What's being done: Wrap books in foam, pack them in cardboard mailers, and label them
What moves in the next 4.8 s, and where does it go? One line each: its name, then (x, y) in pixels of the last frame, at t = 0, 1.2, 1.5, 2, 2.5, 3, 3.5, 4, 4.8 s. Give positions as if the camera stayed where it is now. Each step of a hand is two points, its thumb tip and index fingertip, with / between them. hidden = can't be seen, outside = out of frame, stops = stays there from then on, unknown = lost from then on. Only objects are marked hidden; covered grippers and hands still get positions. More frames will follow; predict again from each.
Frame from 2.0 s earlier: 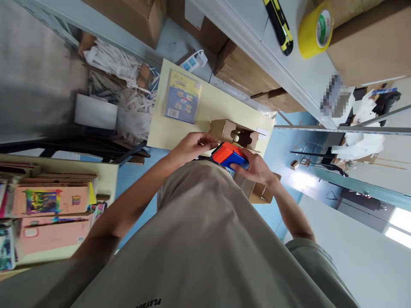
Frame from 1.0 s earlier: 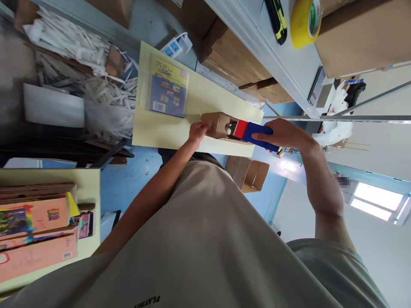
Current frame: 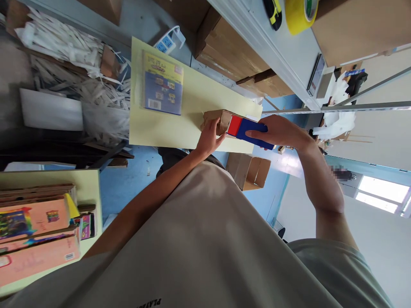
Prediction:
blue and orange tape dispenser: (249, 131) (252, 133) (248, 132) (253, 133) (268, 134) (257, 134) (252, 134) (296, 81) (298, 58)
small cardboard mailer box: (219, 122) (235, 130) (240, 131) (237, 130) (239, 130) (240, 130) (240, 131) (273, 132) (248, 130)
left hand: (227, 134)/(222, 116) (228, 137)/(225, 125) (236, 147)/(233, 120) (227, 142)/(229, 121) (227, 142)/(229, 123) (229, 141)/(230, 122) (229, 145)/(233, 122) (285, 114)/(311, 92) (221, 127)/(211, 123)
right hand: (241, 134)/(255, 140) (246, 139)/(255, 136) (245, 138)/(250, 136) (255, 138)/(255, 137) (271, 136)/(273, 139) (260, 135)/(262, 136) (258, 136)/(258, 136) (303, 95)/(302, 89) (255, 129)/(254, 122)

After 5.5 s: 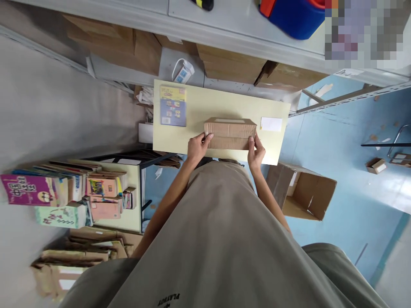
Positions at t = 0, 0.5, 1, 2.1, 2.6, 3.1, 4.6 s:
small cardboard mailer box: (230, 133) (220, 128) (219, 119) stops
wrapped yellow and blue book: (173, 105) (173, 105) (173, 105) (174, 106) (174, 108) (158, 101) (224, 124)
left hand: (212, 133)/(209, 140) (199, 145)/(202, 139) unknown
right hand: (252, 137)/(252, 130) (240, 146)/(236, 144) (246, 124)/(241, 124) (169, 129)/(172, 128) (178, 112)/(182, 112) (156, 111)/(170, 110) (237, 123)/(232, 125)

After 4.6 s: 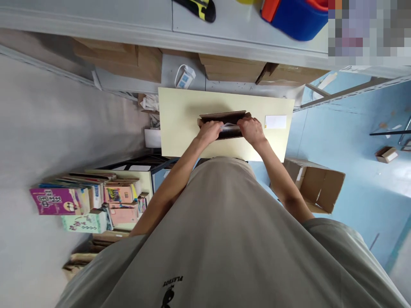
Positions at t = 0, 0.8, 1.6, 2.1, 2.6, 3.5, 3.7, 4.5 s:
blue and orange tape dispenser: (297, 15) (297, 15) (297, 15) (297, 15) (297, 15) (293, 9) (291, 10) (218, 129)
wrapped yellow and blue book: (229, 127) (220, 127) (220, 127) (220, 127) (220, 127) (220, 127) (220, 127) hidden
right hand: (241, 125)/(236, 127) (241, 131)/(241, 126) (239, 130)/(242, 123) (239, 131)/(238, 128) (239, 127)/(238, 127) (280, 22)/outside (277, 23)/(292, 3) (204, 138)/(214, 133)

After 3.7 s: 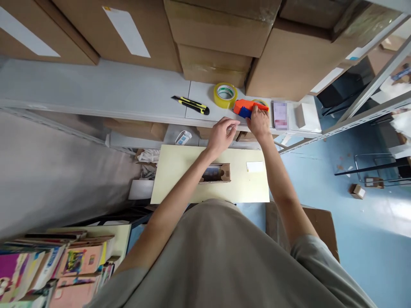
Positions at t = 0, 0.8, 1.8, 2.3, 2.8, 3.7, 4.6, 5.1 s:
blue and orange tape dispenser: (249, 109) (209, 172) (197, 193) (203, 176) (204, 172) (207, 174) (221, 172) (232, 174)
small cardboard mailer box: (215, 173) (215, 173) (215, 173) (215, 173) (206, 172) (203, 173) (210, 174) (213, 175)
left hand: (235, 125)/(240, 125) (202, 183)/(203, 182) (182, 185)/(184, 187) (190, 172)/(187, 177) (198, 171)/(194, 177) (201, 179)/(199, 172) (212, 178)/(209, 173) (210, 180)/(207, 171)
right hand: (242, 114)/(248, 107) (201, 178)/(207, 175) (183, 198)/(202, 195) (188, 182)/(207, 183) (187, 178)/(206, 173) (189, 179)/(206, 173) (206, 177)/(222, 171) (221, 177)/(232, 171)

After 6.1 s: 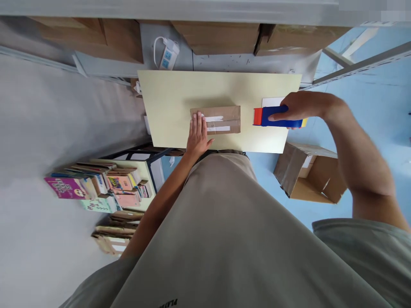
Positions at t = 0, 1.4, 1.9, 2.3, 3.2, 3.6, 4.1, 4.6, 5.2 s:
blue and orange tape dispenser: (277, 116) (282, 25) outside outside stops
small cardboard mailer box: (217, 120) (183, 138) (183, 138) (183, 138) (214, 118) (212, 120) (202, 108) (202, 115) (202, 115)
left hand: (221, 137)/(207, 116) (264, 93)/(290, 24) (247, 70)/(254, 1) (257, 93)/(266, 53) (205, 123)/(201, 125) (199, 118)/(200, 122) (189, 127)/(191, 119) (181, 123)/(182, 115) (236, 123)/(236, 115)
right hand: (265, 121)/(280, 124) (269, 64)/(283, 44) outside outside (225, 122)/(239, 114) (237, 116)/(237, 115) (228, 124)/(229, 120) (239, 139)/(242, 138) (281, 113)/(284, 111)

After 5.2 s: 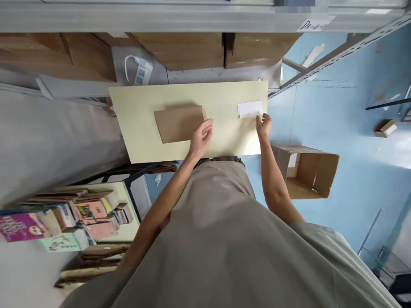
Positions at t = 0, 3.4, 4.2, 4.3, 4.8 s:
white label sheet: (250, 109) (218, 109) (164, 143) (151, 152) (115, 155)
left hand: (213, 127)/(212, 121) (207, 105)/(207, 114) (152, 138)/(157, 138) (139, 138)/(146, 137) (96, 159)/(114, 154)
right hand: (256, 116)/(259, 114) (234, 100)/(231, 113) (171, 135)/(186, 140) (159, 140)/(175, 145) (132, 144)/(142, 140)

